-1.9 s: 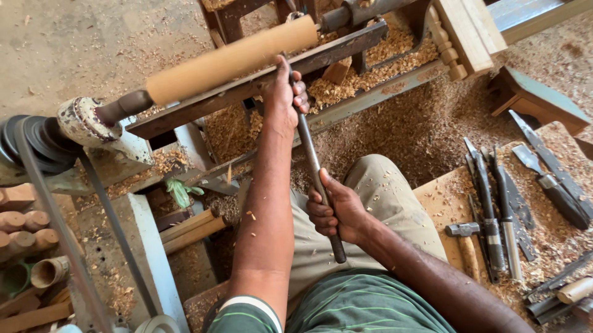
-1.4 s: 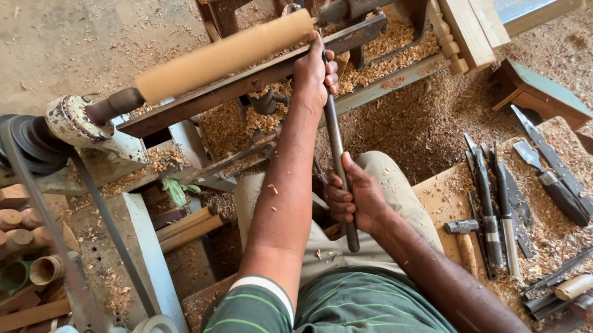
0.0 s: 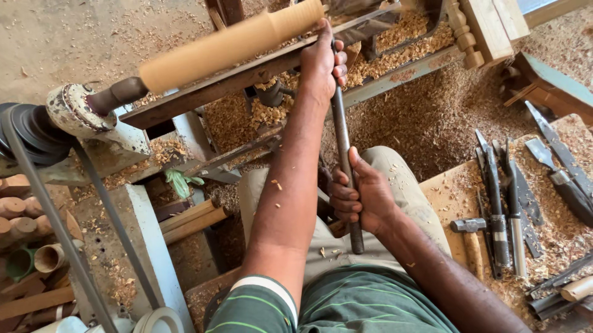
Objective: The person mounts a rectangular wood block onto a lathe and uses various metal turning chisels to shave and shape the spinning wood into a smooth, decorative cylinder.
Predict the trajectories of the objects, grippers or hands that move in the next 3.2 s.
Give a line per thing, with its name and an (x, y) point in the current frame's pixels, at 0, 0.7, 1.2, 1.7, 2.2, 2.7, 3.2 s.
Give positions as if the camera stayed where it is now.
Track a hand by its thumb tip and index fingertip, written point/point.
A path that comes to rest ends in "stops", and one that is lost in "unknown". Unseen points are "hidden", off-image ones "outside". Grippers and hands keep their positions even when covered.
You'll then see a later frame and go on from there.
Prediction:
long metal turning gouge: (342, 143) (333, 150) (312, 152) (281, 163) (299, 155) (290, 158) (270, 169)
left hand: (323, 22)/(338, 48) (295, 33)/(316, 55) (270, 45)/(291, 66) (226, 60)/(253, 79) (271, 40)/(291, 66) (248, 53)/(272, 78) (234, 60)/(255, 84)
right hand: (357, 147)/(348, 181) (346, 151)/(341, 187) (326, 159)/(323, 193) (295, 171)/(297, 203) (312, 163)/(304, 196) (304, 165)/(303, 201) (283, 176)/(281, 213)

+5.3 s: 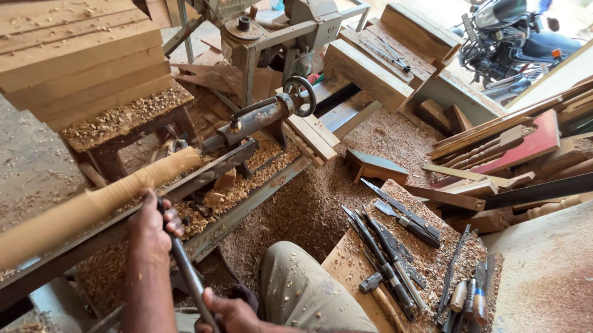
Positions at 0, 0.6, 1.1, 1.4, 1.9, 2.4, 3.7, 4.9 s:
long metal turning gouge: (188, 273) (208, 274) (186, 297) (174, 304) (180, 306) (200, 290) (214, 280) (146, 330)
left hand: (147, 190)/(166, 205) (161, 179)/(180, 193) (125, 201)/(150, 215) (114, 210)/(139, 222) (136, 202)/(154, 215) (159, 193)/(175, 204) (168, 188)/(188, 200) (55, 247)/(94, 253)

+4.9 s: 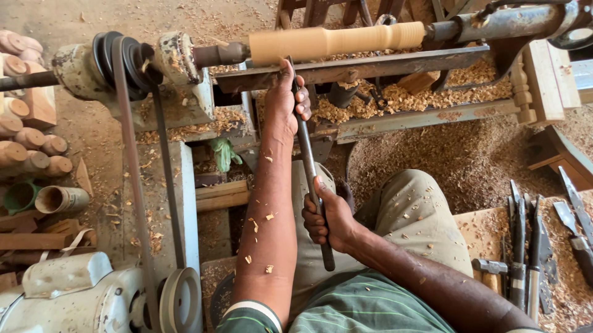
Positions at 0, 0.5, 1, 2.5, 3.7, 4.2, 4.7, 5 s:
long metal turning gouge: (309, 165) (291, 166) (289, 168) (329, 162) (279, 169) (281, 170) (306, 167) (320, 167)
left hand: (282, 61)/(299, 83) (259, 63)/(278, 86) (259, 59)/(277, 86) (312, 51)/(325, 80) (249, 60)/(267, 86) (263, 59)/(278, 86) (291, 54)/(305, 83) (309, 53)/(320, 81)
right hand: (320, 177)/(316, 210) (305, 174)/(303, 210) (303, 175)/(301, 208) (341, 162)/(335, 195) (291, 164)/(288, 198) (293, 165)/(286, 201) (319, 162)/(311, 197) (333, 159)/(326, 195)

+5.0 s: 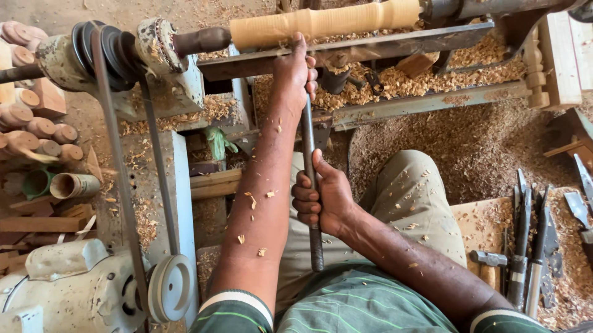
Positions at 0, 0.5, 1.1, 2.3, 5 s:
long metal turning gouge: (309, 155) (320, 150) (299, 154) (249, 161) (473, 191)
left hand: (298, 34)/(311, 65) (312, 32)/(326, 61) (284, 37)/(300, 62) (238, 42)/(255, 69) unknown
right hand: (320, 147)/(311, 184) (332, 145)/(324, 180) (310, 148)/(305, 184) (261, 154)/(255, 191) unknown

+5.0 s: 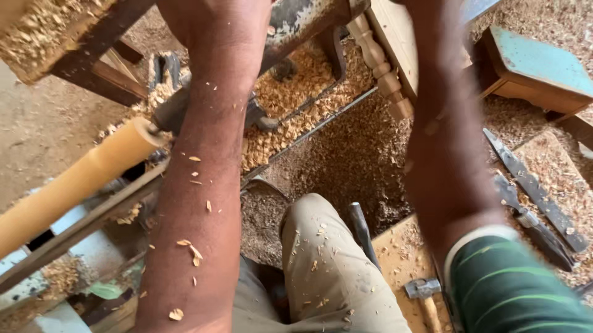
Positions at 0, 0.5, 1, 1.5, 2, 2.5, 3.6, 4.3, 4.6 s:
long metal turning gouge: (365, 240) (365, 240) (365, 240) (365, 240) (371, 248) outside outside outside outside

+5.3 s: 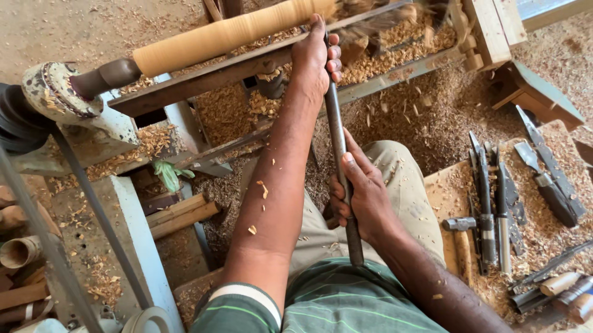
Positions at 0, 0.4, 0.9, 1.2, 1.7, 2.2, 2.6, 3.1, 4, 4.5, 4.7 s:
long metal turning gouge: (339, 146) (338, 144) (359, 134) (355, 139) (332, 147) (360, 134) (360, 132) (320, 149) (265, 167) (248, 173) (259, 171)
left hand: (317, 16)/(335, 41) (316, 20)/(334, 43) (333, 11)/(350, 34) (321, 20)/(340, 39) (301, 21)/(321, 45) (331, 13)/(350, 35) (330, 12)/(348, 35) (286, 25)/(306, 45) (230, 47)/(250, 63) (232, 46)/(252, 66) (239, 42)/(261, 63)
right hand: (345, 157)/(342, 128) (346, 158)/(343, 129) (369, 148)/(362, 122) (364, 150)/(357, 122) (341, 161)/(339, 130) (370, 148)/(363, 121) (376, 137)/(360, 167) (333, 148)/(324, 181) (273, 166)/(271, 205) (259, 170)/(250, 210) (269, 165)/(258, 207)

